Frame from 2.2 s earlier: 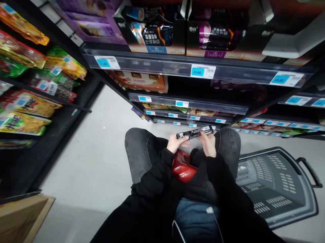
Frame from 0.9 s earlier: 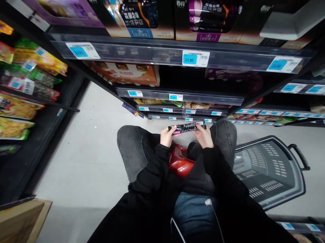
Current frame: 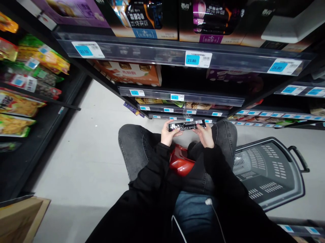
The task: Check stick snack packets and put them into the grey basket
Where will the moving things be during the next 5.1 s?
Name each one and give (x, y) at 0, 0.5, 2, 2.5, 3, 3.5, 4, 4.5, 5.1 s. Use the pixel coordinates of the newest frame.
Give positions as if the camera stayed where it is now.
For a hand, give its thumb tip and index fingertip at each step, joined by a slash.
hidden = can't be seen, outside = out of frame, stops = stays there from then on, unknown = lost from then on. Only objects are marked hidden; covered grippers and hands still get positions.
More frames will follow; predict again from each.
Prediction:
black and purple stick packets: (187, 126) (181, 130) (187, 128) (192, 133) (194, 141) (196, 143) (192, 138) (195, 139) (191, 135)
left hand: (180, 128)/(174, 120) (174, 129)/(172, 123) (179, 127)/(176, 125) (182, 140)/(183, 136) (187, 161)/(190, 155) (188, 167)/(194, 156) (196, 141)/(194, 140) (199, 143)/(194, 143) (195, 138)/(193, 135)
right hand: (198, 125)/(200, 121) (194, 134)/(193, 127) (197, 126)/(201, 126) unknown

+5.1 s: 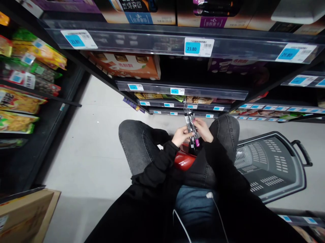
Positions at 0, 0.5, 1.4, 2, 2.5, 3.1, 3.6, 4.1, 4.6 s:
black and purple stick packets: (192, 130) (180, 124) (183, 118) (185, 116) (188, 122) (189, 131) (191, 133) (193, 133) (195, 129)
left hand: (196, 133)/(193, 130) (179, 121)/(178, 121) (170, 117)/(169, 119) (171, 119)/(172, 119) (182, 128)/(180, 123) (195, 133)/(192, 133) (196, 136)/(193, 135) (197, 141)/(195, 138) (193, 140)/(194, 136)
right hand: (193, 121)/(191, 121) (184, 132)/(184, 128) (200, 118)/(201, 118) (203, 117)/(204, 116) (198, 121)/(203, 117) (195, 122)/(197, 118) (198, 120)/(200, 119) (203, 118)/(202, 120) (207, 116)/(206, 119)

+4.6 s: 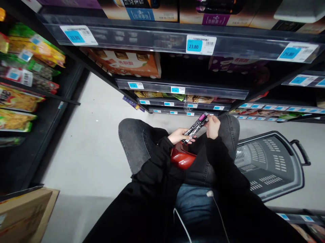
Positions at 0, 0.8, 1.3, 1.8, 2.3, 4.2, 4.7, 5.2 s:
black and purple stick packets: (196, 128) (191, 117) (189, 116) (190, 125) (192, 129) hidden hidden hidden
left hand: (194, 139)/(195, 135) (177, 118)/(177, 119) (169, 115)/(173, 116) (178, 131)/(177, 122) (183, 143)/(183, 140) unknown
right hand: (208, 115)/(206, 117) (209, 114)/(210, 114) (208, 114)/(209, 114) (202, 118)/(204, 115) (203, 117)/(205, 116) unknown

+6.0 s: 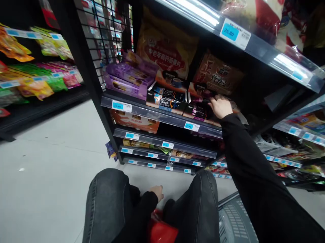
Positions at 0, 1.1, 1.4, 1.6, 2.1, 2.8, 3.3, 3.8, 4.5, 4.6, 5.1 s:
left hand: (162, 196)/(162, 190) (173, 178)/(170, 175) (174, 183)/(174, 178) (175, 186)/(176, 178) (174, 184)/(175, 180) (176, 178)/(172, 182) (171, 182)/(170, 178) (171, 185)/(171, 176) (172, 180)/(173, 175) (172, 180)/(173, 175) (179, 202)/(181, 188)
right hand: (209, 104)/(212, 100) (189, 179)/(187, 174) (189, 177)/(187, 173) (188, 179)/(186, 176) (187, 180)/(187, 178) (185, 178)/(190, 177) (186, 176)/(190, 174) (187, 175)/(190, 173) (192, 170)/(191, 166) (193, 170)/(191, 165) (192, 168)/(190, 168)

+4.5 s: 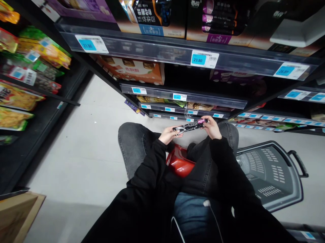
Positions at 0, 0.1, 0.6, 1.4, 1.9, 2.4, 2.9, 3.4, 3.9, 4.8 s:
black and purple stick packets: (190, 126) (190, 126) (193, 133) (193, 131) (199, 137) (200, 137) (198, 136) (190, 133) (184, 128) (183, 131)
left hand: (181, 132)/(182, 127) (180, 131)/(183, 127) (187, 149)/(191, 138) (198, 138)/(196, 137) (202, 145)/(201, 143) (204, 147)/(201, 145) (200, 152)/(200, 144) (194, 138)/(192, 134) (182, 128)/(180, 128) (174, 128)/(170, 128)
right hand: (203, 123)/(203, 118) (205, 122)/(203, 116) (204, 120)/(202, 120) (195, 125)/(194, 126) (203, 120)/(201, 125) (207, 120)/(205, 123) (206, 118)/(205, 122) (189, 130)/(190, 128) (188, 130)/(186, 132) (194, 133)/(193, 131)

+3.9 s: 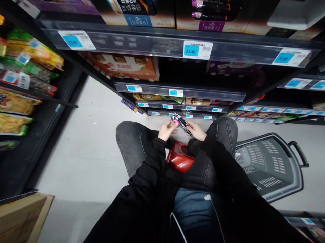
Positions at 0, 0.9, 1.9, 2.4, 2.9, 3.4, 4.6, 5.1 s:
black and purple stick packets: (182, 124) (181, 127) (195, 131) (265, 162) hidden hidden hidden hidden
black and purple stick packets: hidden hidden hidden hidden hidden hidden outside (185, 123)
left hand: (179, 124)/(177, 125) (171, 125)/(167, 125) (188, 140)/(187, 140) (183, 130)/(183, 128) (181, 133)/(182, 131) (180, 133)/(178, 133) (181, 143)/(182, 139) (160, 125)/(171, 115)
right hand: (185, 126)/(184, 128) (191, 129)/(191, 127) (202, 121)/(202, 122) (289, 172)/(287, 169) unknown

